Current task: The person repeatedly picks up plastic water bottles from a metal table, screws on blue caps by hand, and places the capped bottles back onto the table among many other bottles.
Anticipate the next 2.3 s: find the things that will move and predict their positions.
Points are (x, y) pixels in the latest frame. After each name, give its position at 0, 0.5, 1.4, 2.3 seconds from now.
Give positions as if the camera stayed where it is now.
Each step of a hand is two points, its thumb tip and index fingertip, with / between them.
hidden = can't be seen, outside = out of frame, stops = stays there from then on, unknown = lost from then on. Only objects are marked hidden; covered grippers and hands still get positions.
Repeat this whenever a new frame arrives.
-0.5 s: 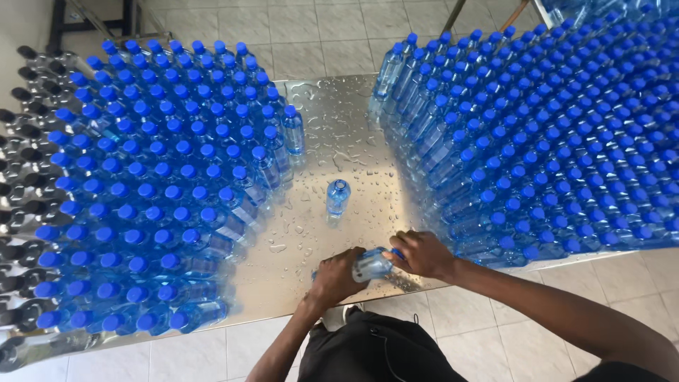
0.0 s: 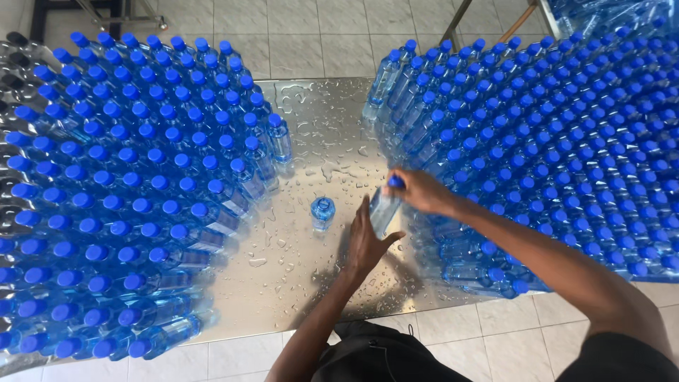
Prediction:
clear water bottle with blue cap: (384, 207) (381, 98) hidden hidden
uncapped blue-tinted water bottle: (323, 213) (315, 210) (351, 152) (351, 152)
clear water bottle with blue cap: (279, 140) (279, 140) (291, 182) (307, 294)
left hand: (402, 233)/(370, 201) (329, 220)/(295, 204) (307, 231)/(267, 206) (315, 314)/(313, 278)
right hand: (383, 191)/(391, 185) (381, 82)/(388, 70) (282, 191)/(294, 163) (325, 262)/(348, 278)

